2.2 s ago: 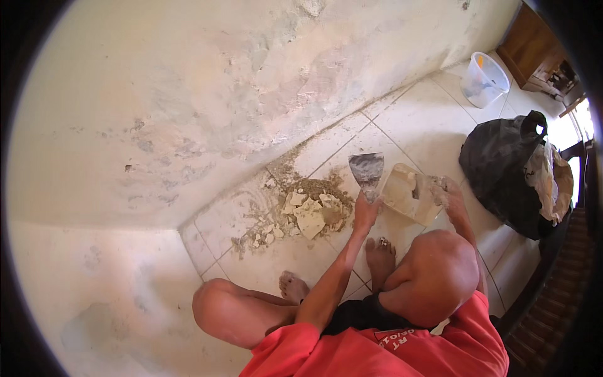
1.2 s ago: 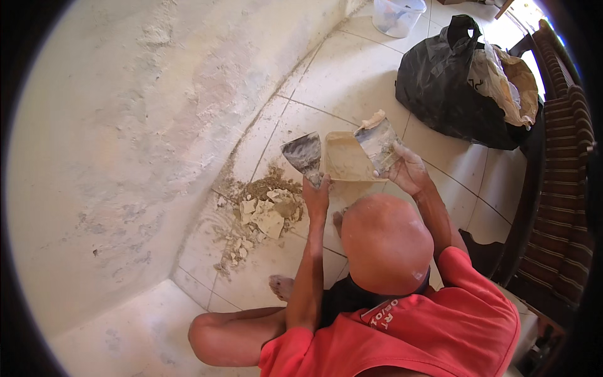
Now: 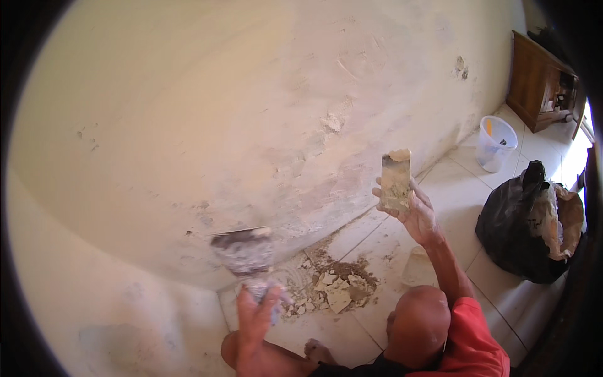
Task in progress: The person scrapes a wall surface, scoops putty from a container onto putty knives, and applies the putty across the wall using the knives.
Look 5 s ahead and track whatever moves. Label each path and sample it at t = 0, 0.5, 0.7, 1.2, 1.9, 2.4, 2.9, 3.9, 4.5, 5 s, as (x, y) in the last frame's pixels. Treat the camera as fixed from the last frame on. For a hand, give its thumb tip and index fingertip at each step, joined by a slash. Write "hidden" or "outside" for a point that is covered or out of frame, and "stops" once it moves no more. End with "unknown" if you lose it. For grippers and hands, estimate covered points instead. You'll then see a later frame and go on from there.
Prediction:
wide putty knife with grey handle: (247, 260) (228, 292) (223, 298) (223, 307) (230, 307) (234, 308) (235, 309) (240, 309) stops
flat rectangular metal scraper blade: (396, 181) (378, 143) (367, 131) (359, 116) (369, 136) (362, 112) (356, 136) (376, 128) (362, 149) (361, 110)
left hand: (275, 285)/(272, 284) (242, 312)/(232, 300) (238, 319)/(226, 305) (236, 326)/(223, 310) (242, 325)/(233, 311) (243, 326)/(234, 313) (244, 327)/(235, 314) (247, 327)/(238, 313) stops
right hand: (415, 192)/(393, 170) (373, 167)/(383, 133) (366, 151)/(370, 121) (355, 136)/(356, 112) (366, 154)/(368, 133) (356, 130)/(362, 106) (353, 153)/(355, 129) (365, 141)/(378, 122) (358, 167)/(365, 142) (356, 129)/(357, 106)

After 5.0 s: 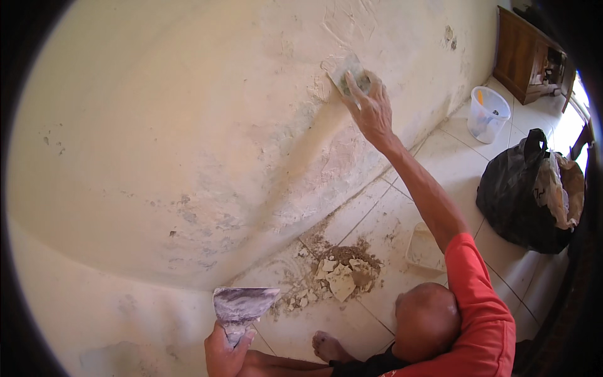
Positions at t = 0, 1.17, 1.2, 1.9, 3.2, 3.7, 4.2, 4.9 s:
flat rectangular metal scraper blade: (350, 78) (353, 74) (353, 71) (343, 70) (354, 94) (360, 111) (359, 121) (350, 114)
right hand: (346, 100)/(346, 74) (344, 92)/(357, 67) (343, 88)/(356, 64) (336, 92)/(347, 63) (344, 113)/(357, 89) (351, 126)/(363, 104) (353, 137)/(361, 111) (338, 127)/(354, 109)

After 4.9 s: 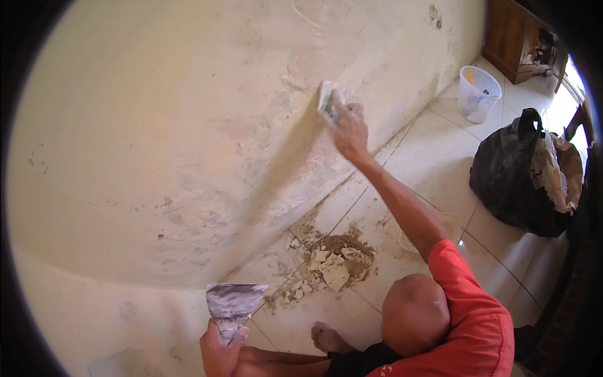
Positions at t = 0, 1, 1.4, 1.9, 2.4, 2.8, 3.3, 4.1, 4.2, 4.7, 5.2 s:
wide putty knife with grey handle: (233, 307) (235, 307) (233, 308) (236, 308) (240, 305) (236, 304) (290, 242) (225, 292) (211, 307) (175, 330) (174, 334)
flat rectangular metal scraper blade: (331, 101) (315, 112) (341, 118) (319, 130) (307, 147) (299, 160) (414, 232) (373, 124) (372, 120) (335, 120) (317, 156)
left hand: (243, 332)/(229, 316) (242, 332)/(229, 318) (242, 332)/(229, 318) (246, 331)/(229, 325) (245, 331)/(230, 322) (245, 328)/(231, 320) (290, 277)/(283, 263) (249, 326)/(242, 313) (243, 339)/(239, 330) (213, 360)/(216, 346) (213, 361)/(210, 352)
right hand: (318, 114)/(335, 95) (313, 133)/(313, 106) (331, 134)/(339, 108) (308, 146)/(322, 119) (298, 167)/(309, 138) (297, 177)/(302, 159) (422, 233)/(415, 227) (377, 129)/(377, 121) (378, 125)/(378, 119) (340, 131)/(332, 112) (319, 171)/(316, 152)

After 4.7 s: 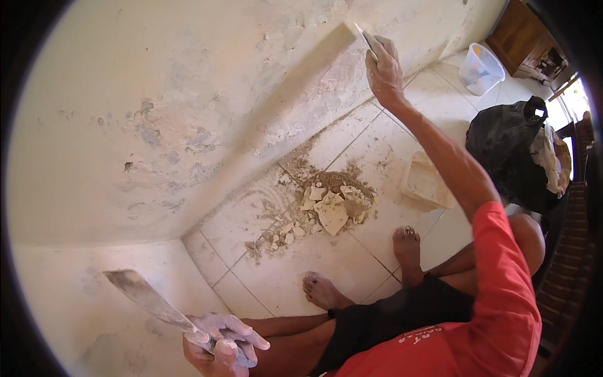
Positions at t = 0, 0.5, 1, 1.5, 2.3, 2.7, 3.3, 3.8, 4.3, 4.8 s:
wide putty knife with grey handle: (158, 306) (158, 315) (160, 306) (166, 291) (267, 165) (393, 131) (390, 161) (384, 167) (382, 168) (380, 161)
flat rectangular metal scraper blade: (367, 42) (332, 79) (337, 98) (307, 140) (428, 107) (454, 176) (436, 187) (414, 193) (418, 192) (433, 180)
left hand: (228, 347)/(221, 321) (228, 349)/(216, 333) (238, 342)/(221, 324) (236, 328)/(216, 317) (273, 209)/(272, 208) (398, 168)/(387, 160) (406, 188)/(399, 179) (407, 189)/(398, 186) stops
right hand: (369, 54)/(366, 34) (330, 96)/(333, 73) (331, 106)/(334, 86) (309, 147)/(305, 140) (426, 139)/(416, 131) (457, 174)/(459, 173) (440, 183)/(441, 184) (419, 190)/(423, 189) (417, 184)/(419, 186) (440, 180)/(436, 176)

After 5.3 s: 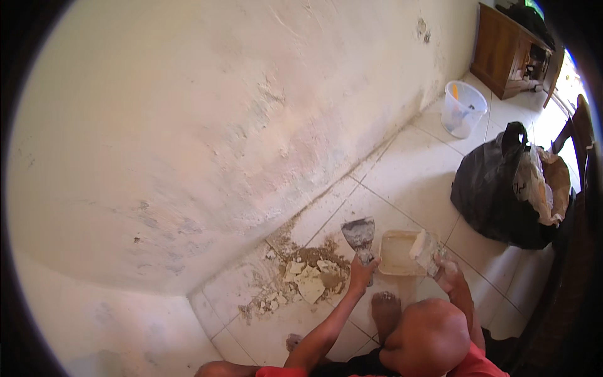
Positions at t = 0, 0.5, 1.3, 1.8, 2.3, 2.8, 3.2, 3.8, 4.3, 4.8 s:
wide putty knife with grey handle: (360, 238) (361, 241) (333, 234) (244, 241) (171, 309) (150, 305) (158, 295) (219, 221) (266, 197) (280, 240)
flat rectangular metal scraper blade: (428, 253) (426, 254) (415, 242) (367, 213) (298, 193) (253, 160) (264, 114) (268, 107) (297, 133) (413, 244)
left hand: (379, 259)/(371, 256) (376, 261)/(367, 253) (345, 253)/(335, 249) (253, 279)/(245, 269) (219, 344)/(211, 339) (195, 334)/(189, 331) (201, 324)/(197, 324) (234, 240)/(238, 247) (277, 220)/(280, 225) (278, 263)/(283, 264)
right hand: (436, 255)/(430, 248) (436, 258)/(428, 249) (422, 249)/(416, 235) (376, 220)/(367, 208) (307, 197)/(296, 189) (268, 154)/(257, 161) (276, 93)/(255, 105) (287, 91)/(267, 103) (313, 116)/(306, 128) (420, 247)/(418, 239)

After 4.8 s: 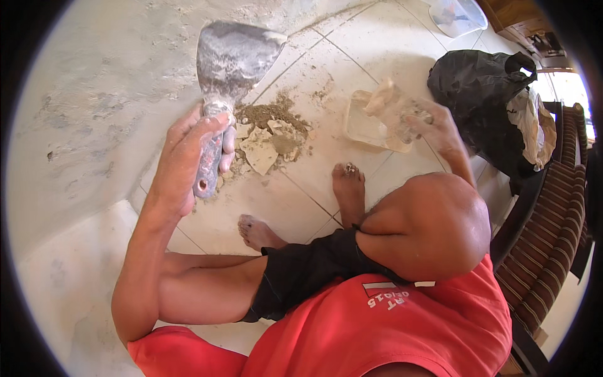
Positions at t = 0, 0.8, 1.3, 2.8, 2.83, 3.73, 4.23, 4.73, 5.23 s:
wide putty knife with grey handle: (229, 77) (323, 83) (362, 114) (381, 119) (381, 119) (350, 96) (353, 92) (331, 36) outside
flat rectangular metal scraper blade: (398, 112) (404, 120) (417, 114) (420, 105) (421, 109) (406, 130) (399, 130) stops
left hand: (224, 112)/(232, 115) (317, 114)/(311, 117) (350, 136)/(348, 142) (368, 146)/(368, 152) (368, 146)/(368, 152) (349, 123)/(349, 127) (361, 120)/(363, 122) (363, 81)/(346, 70) (331, 215)/(332, 177)
right hand: (406, 117)/(402, 108) (412, 128)/(413, 123) (428, 123)/(426, 114) (421, 119)/(420, 108) (421, 120)/(420, 108) (412, 131)/(416, 119) (395, 136)/(395, 126) (364, 83)/(371, 56) (292, 15)/outside

